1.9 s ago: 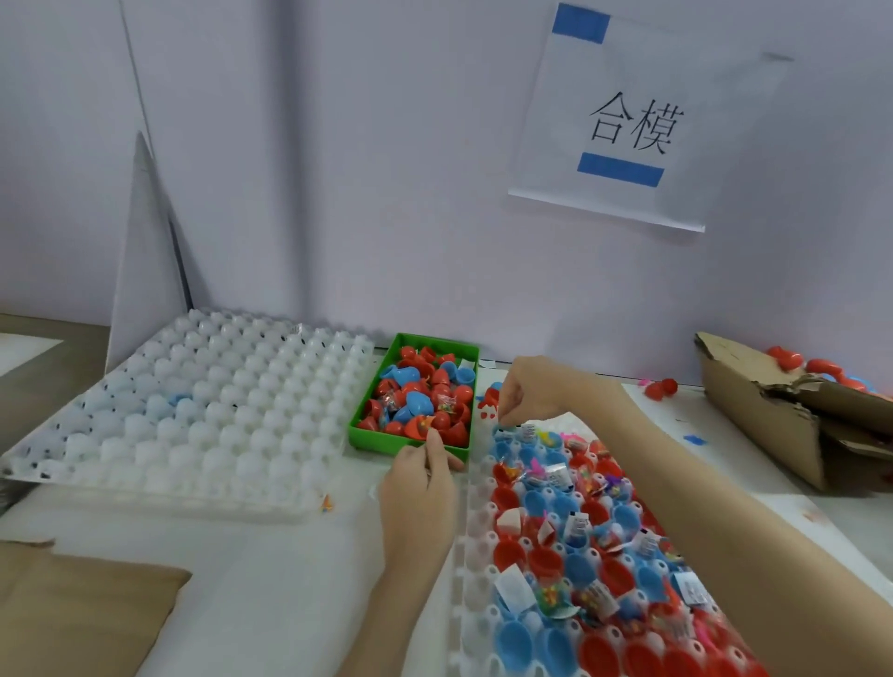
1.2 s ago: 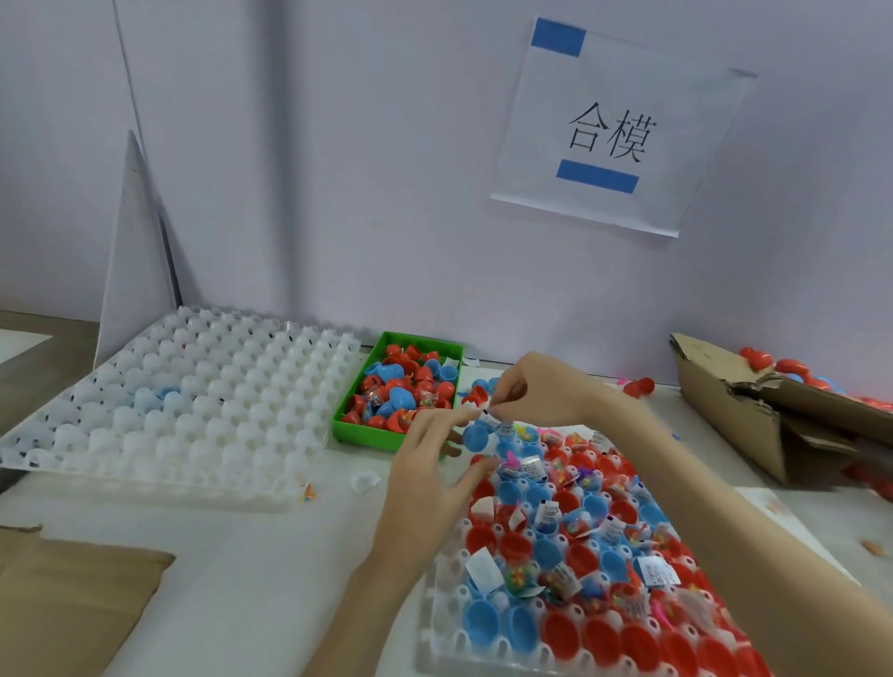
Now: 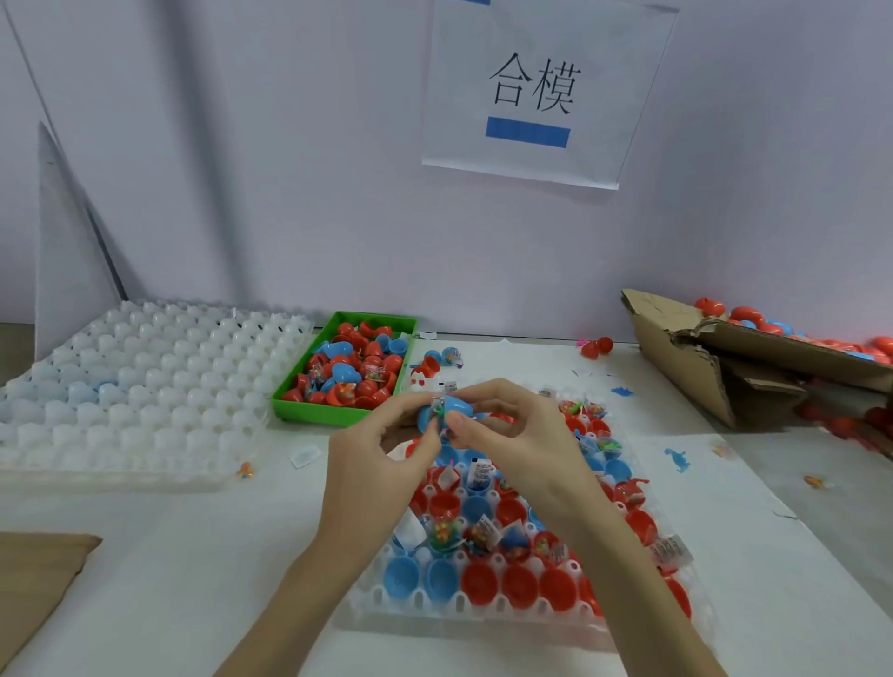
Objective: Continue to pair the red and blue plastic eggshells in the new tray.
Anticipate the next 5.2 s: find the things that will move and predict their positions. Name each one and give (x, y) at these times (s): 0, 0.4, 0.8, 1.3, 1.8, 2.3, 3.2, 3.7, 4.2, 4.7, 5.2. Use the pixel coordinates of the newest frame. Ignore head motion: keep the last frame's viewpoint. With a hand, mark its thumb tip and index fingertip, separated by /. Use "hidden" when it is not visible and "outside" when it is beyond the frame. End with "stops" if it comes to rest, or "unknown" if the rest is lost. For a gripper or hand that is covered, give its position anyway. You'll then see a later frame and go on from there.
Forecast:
blue plastic eggshell: (445, 413) (450, 412) (441, 411) (442, 395) (429, 406) (427, 409) (431, 404) stops
left hand: (441, 424)/(443, 393) (442, 422)/(447, 415) (440, 419)/(441, 393) (436, 411)/(429, 372) (438, 422)/(434, 378) (427, 422)/(430, 378) (439, 418)/(443, 375) (450, 419)/(445, 375) (449, 420)/(450, 387) (434, 411)/(447, 375) (427, 405)/(442, 376)
right hand: (451, 412)/(449, 396) (452, 407)/(446, 392) (442, 413)/(439, 392) (452, 389)/(442, 374) (438, 405)/(428, 396) (434, 401)/(400, 406) (440, 402)/(409, 400) (445, 390)/(398, 395) (448, 401)/(409, 400) (443, 402)/(425, 386) (454, 392)/(423, 386)

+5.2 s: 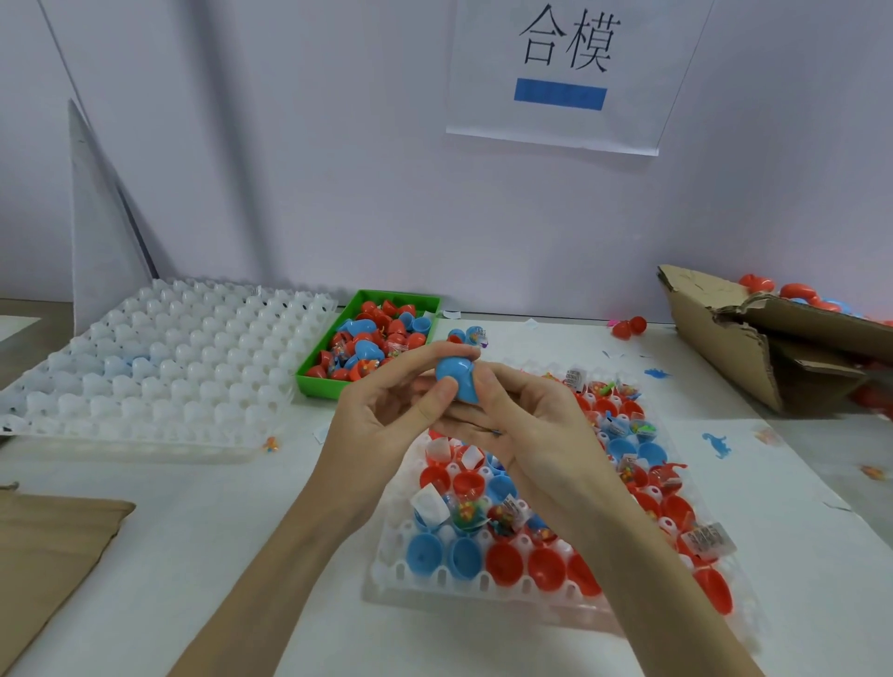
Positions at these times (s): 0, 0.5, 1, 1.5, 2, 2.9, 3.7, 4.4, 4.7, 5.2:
blue plastic eggshell: (458, 378) (461, 378) (462, 383) (459, 379) (452, 380) (441, 374) (462, 355) (458, 358) (453, 361) (462, 375)
left hand: (451, 379)/(467, 349) (458, 390)/(462, 345) (457, 390)/(463, 351) (470, 394)/(466, 357) (465, 393)/(459, 355) (438, 387)/(419, 339) (443, 372)/(442, 330) (441, 367)/(436, 339) (440, 367)/(432, 343) (439, 367)/(455, 363)
right hand: (479, 366)/(447, 360) (479, 374)/(461, 341) (475, 374)/(456, 355) (476, 365)/(419, 372) (469, 371)/(430, 373) (446, 392)/(451, 336) (472, 379)/(482, 321) (471, 380)/(475, 324) (465, 384)/(473, 327) (450, 394)/(458, 346)

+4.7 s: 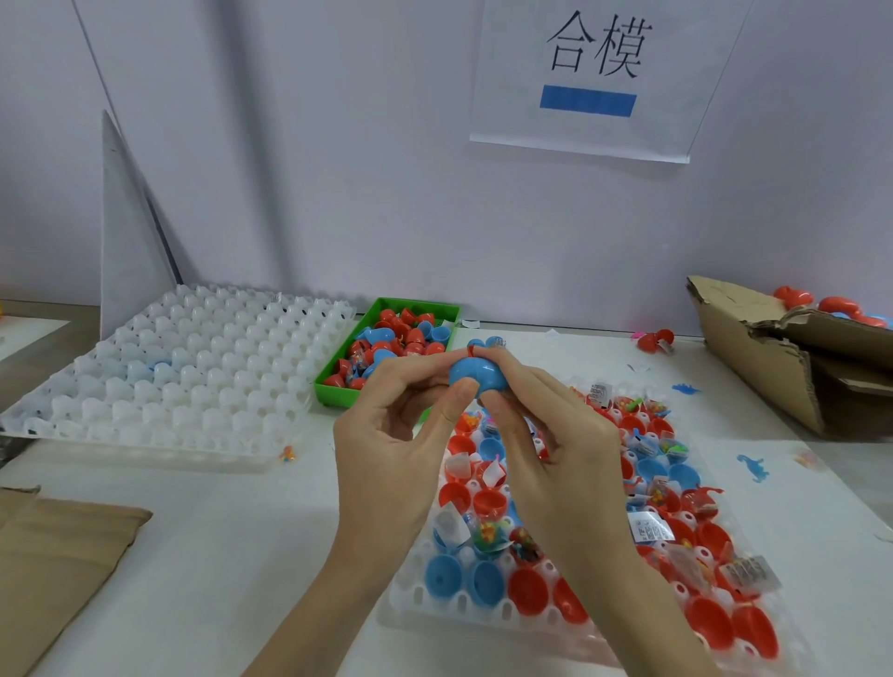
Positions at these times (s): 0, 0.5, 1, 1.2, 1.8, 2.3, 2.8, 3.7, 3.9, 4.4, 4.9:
blue plastic eggshell: (477, 375) (486, 390) (491, 397) (498, 399) (506, 395) (501, 400) (492, 403) hidden hidden hidden hidden
blue plastic eggshell: hidden hidden hidden hidden hidden hidden hidden (503, 391) (503, 391) (497, 388) (489, 357)
left hand: (464, 382)/(456, 356) (462, 382)/(479, 377) (472, 383)/(485, 388) (475, 384)/(493, 390) (516, 415)/(488, 394) (513, 409)/(497, 383) (501, 409)/(488, 382) (330, 366)/(372, 376) (335, 367)/(378, 384) (363, 372)/(404, 398) (457, 398)/(438, 374)
right hand: (490, 400)/(499, 341) (473, 410)/(481, 359) (465, 422)/(483, 363) (478, 417)/(493, 365) (481, 413)/(500, 352) (480, 422)/(498, 352) (484, 419)/(487, 367) (575, 354)/(567, 359) (519, 370)/(510, 373) (500, 372)/(497, 372) (510, 329)/(506, 334)

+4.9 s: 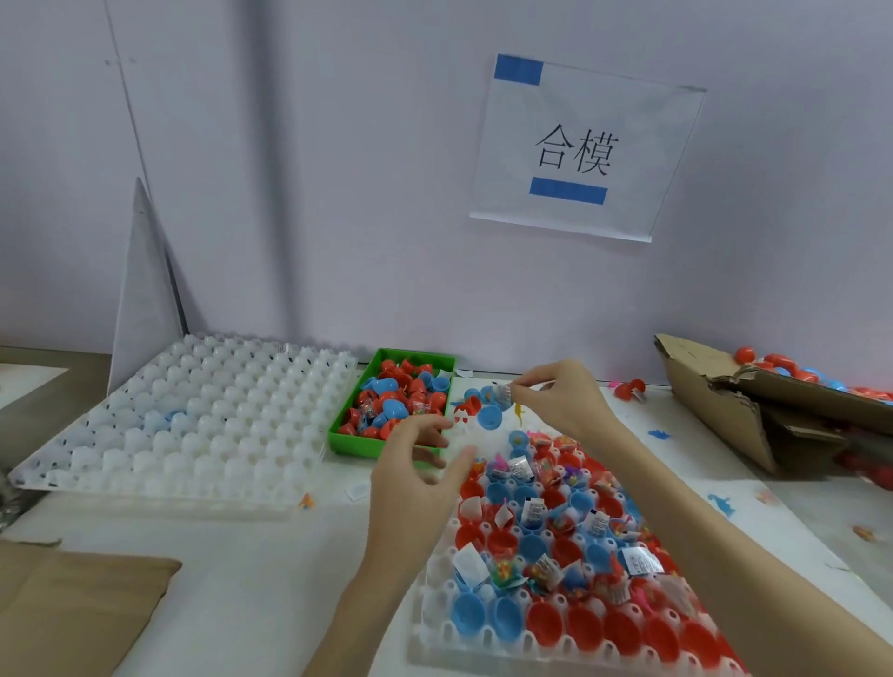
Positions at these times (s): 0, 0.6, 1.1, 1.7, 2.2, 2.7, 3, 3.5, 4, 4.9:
blue plastic eggshell: (494, 408) (492, 466) (491, 462) (489, 461) (501, 449) (508, 447) (518, 453) (500, 441) (494, 438) (494, 450)
left hand: (474, 446)/(456, 425) (508, 470)/(508, 437) (492, 457)/(496, 443) (496, 461)/(496, 445) (490, 460)/(498, 427) (500, 458)/(495, 417) (512, 470)/(508, 432) (498, 451)/(490, 415) (490, 439)/(499, 398) (506, 447)/(511, 429)
right hand: (512, 382)/(507, 387) (513, 449)/(509, 447) (518, 449)/(515, 438) (503, 454)/(502, 438) (501, 459)/(497, 436) (505, 452)/(512, 428) (518, 445)/(519, 431) (514, 454)/(510, 414) (495, 458)/(507, 435) (512, 442)/(469, 446)

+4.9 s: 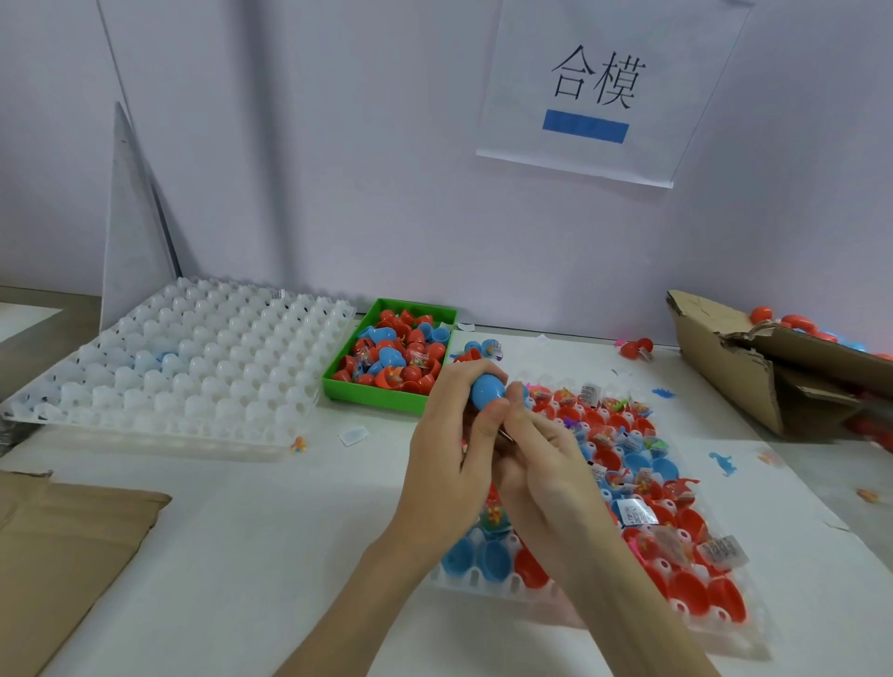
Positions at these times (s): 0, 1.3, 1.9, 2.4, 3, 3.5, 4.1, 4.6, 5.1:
blue plastic eggshell: (488, 394) (489, 404) (483, 392) (496, 389) (496, 383) (500, 397) (493, 391) (490, 388) (509, 394)
left hand: (501, 390)/(508, 374) (489, 399)/(516, 379) (455, 363)/(472, 353) (475, 370)/(487, 351) (510, 415)/(511, 337) (503, 409)/(501, 365) (501, 413)/(498, 351) (494, 403)/(504, 358) (526, 408)/(515, 365)
right hand: (508, 387)/(463, 389) (502, 390)/(483, 395) (508, 389)/(486, 377) (511, 385)/(496, 373) (504, 395)/(484, 376) (517, 387)/(471, 382) (509, 385)/(496, 372) (506, 398)/(491, 377) (524, 389)/(479, 371)

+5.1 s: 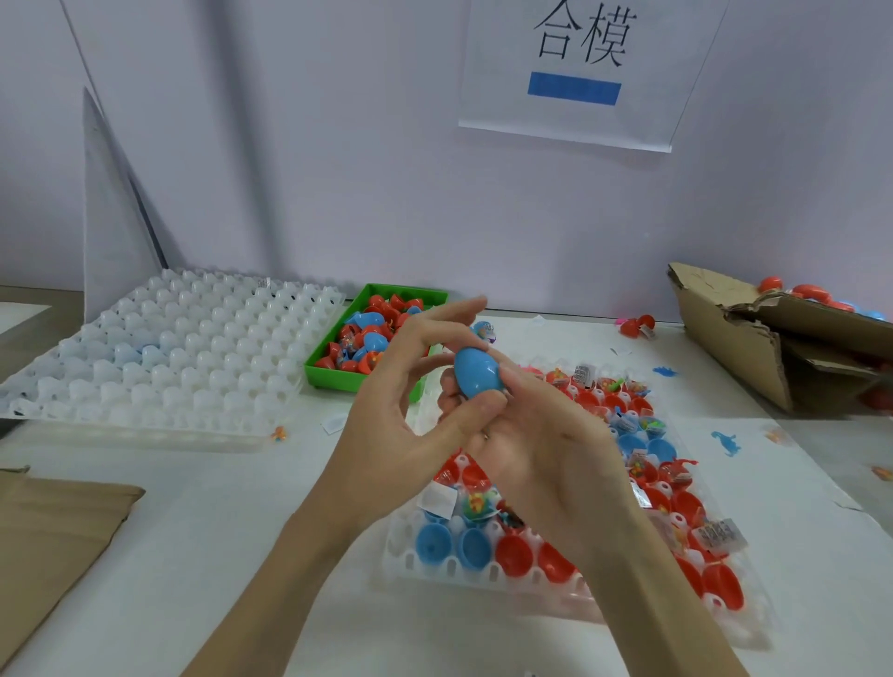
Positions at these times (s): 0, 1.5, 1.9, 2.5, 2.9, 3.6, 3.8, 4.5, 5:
blue plastic eggshell: (479, 374) (474, 377) (570, 317) hidden hidden hidden hidden hidden hidden
blue plastic eggshell: hidden hidden (508, 376) (508, 376) (509, 375) (491, 343) (464, 385) (421, 375) (449, 387)
left hand: (495, 388)/(485, 343) (423, 372)/(416, 340) (383, 369)/(384, 357) (368, 370)/(397, 393) (373, 369)/(400, 395) (442, 381)/(426, 360) (471, 409)/(451, 370) (412, 386)/(408, 376) (443, 398)/(432, 392)
right hand: (493, 368)/(447, 350) (488, 352)/(442, 361) (571, 309)/(546, 316) (503, 347)/(489, 348) (510, 361)/(503, 359) (505, 322)/(505, 327) (476, 367)/(484, 376) (545, 351)/(521, 349) (466, 397)/(456, 362)

